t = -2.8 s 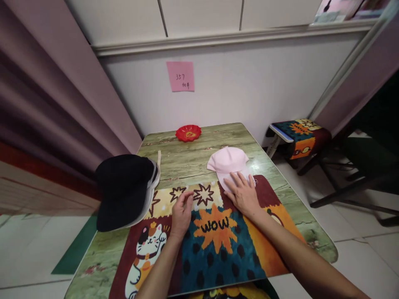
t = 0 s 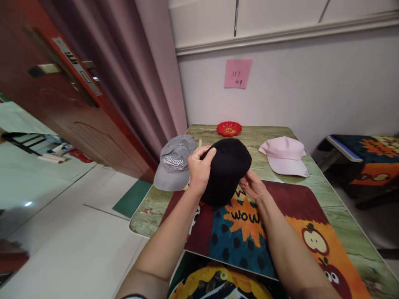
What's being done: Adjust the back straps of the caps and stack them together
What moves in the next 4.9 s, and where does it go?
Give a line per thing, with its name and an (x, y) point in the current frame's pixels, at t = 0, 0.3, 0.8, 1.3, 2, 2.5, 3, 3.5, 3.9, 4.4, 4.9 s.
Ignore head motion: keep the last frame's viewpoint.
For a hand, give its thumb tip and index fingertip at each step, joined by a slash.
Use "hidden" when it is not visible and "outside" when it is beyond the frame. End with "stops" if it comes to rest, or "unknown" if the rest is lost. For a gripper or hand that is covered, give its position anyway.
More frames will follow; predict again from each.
black baseball cap: (226, 169) (228, 166) (234, 166) (238, 171) (235, 175) (239, 172) (239, 173) stops
left hand: (214, 148)/(214, 149) (207, 147)/(212, 151) (213, 154)/(211, 150) (228, 162)/(231, 157) (225, 166)/(233, 164) (233, 170)/(235, 165) (230, 163)/(228, 156) (231, 166)/(229, 156) (231, 164)/(232, 158) (231, 163)/(229, 156) (236, 166)/(236, 160)
right hand: (245, 171)/(240, 170) (256, 165)/(249, 164) (264, 163)/(258, 163) (256, 167)/(254, 167) (236, 170)/(239, 168) (251, 162)/(246, 159) (245, 161)/(245, 160) (248, 157)/(243, 153) (248, 158)/(250, 159) (252, 149)/(246, 153) (241, 159)/(239, 162)

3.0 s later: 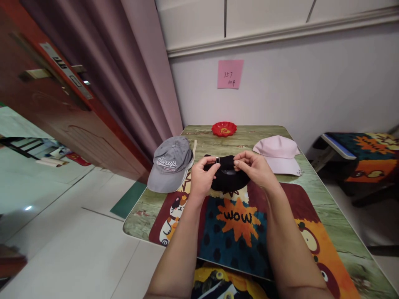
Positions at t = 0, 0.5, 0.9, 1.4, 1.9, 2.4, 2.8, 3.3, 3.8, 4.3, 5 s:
left hand: (219, 164)/(218, 158) (220, 167)/(219, 157) (220, 166)/(221, 159) (220, 164)/(219, 157) (225, 167)/(224, 162) (224, 168)/(228, 162) (224, 167)/(224, 159) (226, 168)/(225, 159) (226, 168)/(225, 160) (228, 170)/(229, 163) (224, 165)/(222, 167)
right hand: (234, 162)/(235, 162) (235, 159)/(232, 154) (235, 160)/(239, 160) (239, 151)/(235, 155) (229, 161)/(229, 163) (227, 160)/(229, 168) (228, 158)/(234, 169) (229, 159)/(235, 169) (227, 160)/(232, 170) (229, 164)/(233, 171) (225, 165)/(228, 170)

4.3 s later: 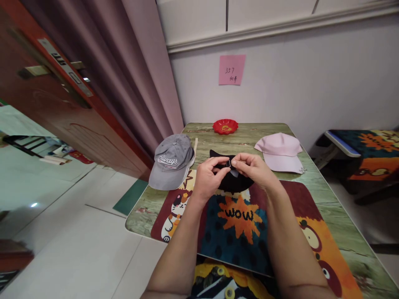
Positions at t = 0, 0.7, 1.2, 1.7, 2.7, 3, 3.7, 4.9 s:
left hand: (229, 168)/(230, 161) (226, 162)/(224, 165) (215, 160)/(214, 165) (221, 161)/(217, 166) (232, 169)/(230, 162) (230, 168)/(229, 161) (230, 169)/(229, 162) (225, 171)/(227, 164)
right hand: (231, 161)/(235, 169) (227, 163)/(229, 168) (224, 168)/(221, 161) (226, 168)/(221, 163) (233, 153)/(234, 160) (232, 155)/(233, 161) (234, 162)/(235, 167) (227, 163)/(230, 169)

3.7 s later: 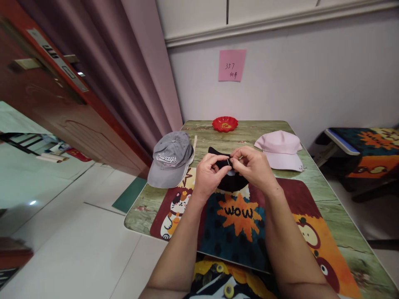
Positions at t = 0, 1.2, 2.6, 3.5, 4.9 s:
black baseball cap: (232, 174) (228, 174) (224, 173) stops
left hand: (230, 167)/(229, 160) (225, 169)/(227, 162) (225, 162)/(221, 165) (214, 157)/(211, 157) (218, 164)/(217, 164)
right hand: (234, 160)/(235, 164) (227, 161)/(230, 167) (227, 162)/(227, 165) (222, 165)/(221, 160) (219, 167)/(220, 159)

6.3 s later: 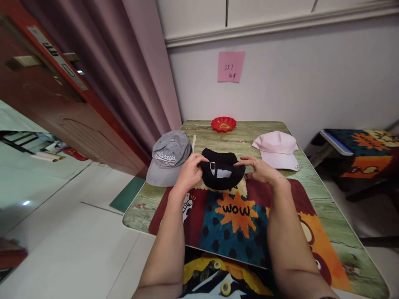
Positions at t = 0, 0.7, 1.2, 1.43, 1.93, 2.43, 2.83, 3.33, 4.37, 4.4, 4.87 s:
black baseball cap: (221, 170) (219, 171) (220, 171) (222, 177) (223, 176) (208, 159) (248, 139) (278, 146) (277, 145) (277, 145) (273, 147)
left hand: (200, 170)/(210, 163) (200, 167)/(198, 163) (199, 170)/(198, 167) (192, 163)/(193, 157) (184, 161)/(206, 154) (184, 150)/(200, 142) (219, 161)/(228, 166) (230, 179)/(230, 178) stops
right hand: (247, 175)/(235, 166) (239, 167)/(241, 166) (239, 166)/(244, 166) (252, 161)/(252, 162) (239, 150)/(238, 148) (240, 159)/(226, 160) (274, 154)/(272, 148) (295, 157)/(295, 151) (296, 160)/(309, 158) (292, 160)/(306, 156) (271, 160)/(290, 154)

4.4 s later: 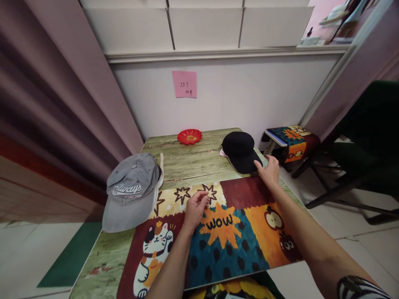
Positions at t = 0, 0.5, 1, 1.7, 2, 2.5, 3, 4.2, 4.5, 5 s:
gray baseball cap with white lettering: (132, 190) (132, 190) (132, 190) (132, 190) (142, 189) (143, 189) (145, 188) (192, 192) (191, 170) (199, 189)
left hand: (209, 196)/(209, 194) (208, 197)/(209, 195) (209, 200)/(211, 198) (186, 186)/(185, 186) (136, 169)/(131, 168) (130, 177)/(132, 179) (138, 173)/(137, 175) unknown
right hand: (255, 161)/(263, 156) (239, 164)/(252, 156) (212, 164)/(211, 165) (198, 170)/(199, 172) (200, 169)/(200, 171) (200, 169)/(200, 171) (200, 169)/(201, 171) (202, 160)/(199, 163) (206, 162)/(207, 157) (201, 177)/(204, 179)

